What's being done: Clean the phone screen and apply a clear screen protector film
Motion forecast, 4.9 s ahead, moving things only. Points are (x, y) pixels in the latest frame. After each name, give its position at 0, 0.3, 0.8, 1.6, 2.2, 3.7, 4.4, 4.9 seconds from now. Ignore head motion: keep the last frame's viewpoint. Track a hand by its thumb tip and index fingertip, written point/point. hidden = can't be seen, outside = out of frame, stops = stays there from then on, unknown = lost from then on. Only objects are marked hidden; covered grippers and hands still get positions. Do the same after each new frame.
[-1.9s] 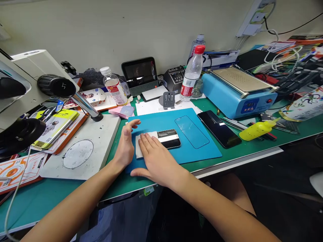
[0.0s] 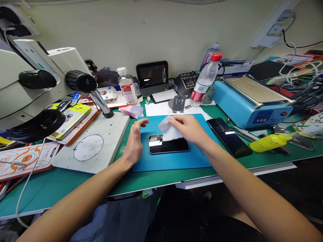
white cleaning wipe: (170, 128) (174, 123) stops
clear screen protector: (201, 138) (201, 138) (201, 137) (205, 134) (173, 131) (170, 136) (172, 136) (168, 138)
left hand: (133, 126)/(148, 121) (139, 127)/(151, 122) (140, 127)/(152, 124) (141, 128)/(153, 124) (162, 142)/(161, 128) (164, 149)/(164, 126) (168, 157)/(163, 126) (153, 157)/(152, 133)
right hand: (168, 120)/(165, 125) (193, 125)/(197, 117) (198, 140)/(203, 125) (200, 139)/(210, 122) (180, 141)/(173, 131) (178, 160)/(171, 144) (185, 148)/(181, 126) (183, 144)/(180, 123)

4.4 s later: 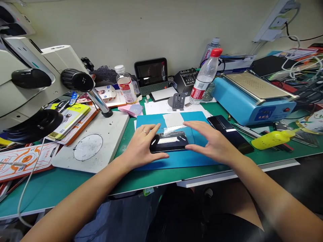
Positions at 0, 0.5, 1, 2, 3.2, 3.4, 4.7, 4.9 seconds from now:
clear screen protector: (172, 134) (168, 137) (169, 139) stops
left hand: (168, 155)/(163, 124) (153, 156)/(152, 132) (153, 152)/(153, 134) (151, 152)/(152, 133) (152, 151)/(153, 135) stops

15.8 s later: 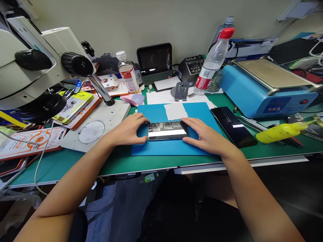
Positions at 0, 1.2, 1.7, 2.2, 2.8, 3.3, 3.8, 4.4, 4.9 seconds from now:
left hand: (147, 137)/(151, 125) (151, 140)/(152, 125) (151, 141)/(153, 124) stops
right hand: (182, 138)/(179, 119) (182, 139)/(179, 119) (182, 139)/(180, 119) (183, 139)/(180, 119) (182, 139)/(179, 119) (181, 141)/(176, 122) (182, 142)/(176, 123) (179, 143)/(176, 117) (178, 147)/(172, 126)

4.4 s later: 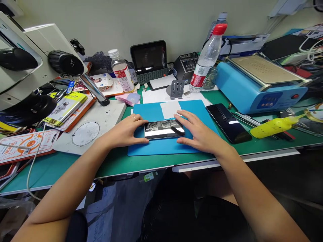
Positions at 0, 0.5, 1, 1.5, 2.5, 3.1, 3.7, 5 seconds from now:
white cleaning wipe: (171, 110) (171, 110) (169, 109) (151, 128) (156, 131) (163, 125) (170, 125) (183, 124)
right hand: (176, 141)/(172, 115) (175, 145)/(168, 124) (169, 112)/(168, 110) (152, 131)/(150, 130) (135, 159)/(145, 129) (143, 147)/(154, 124) (149, 146)/(159, 123) (159, 144)/(175, 123)

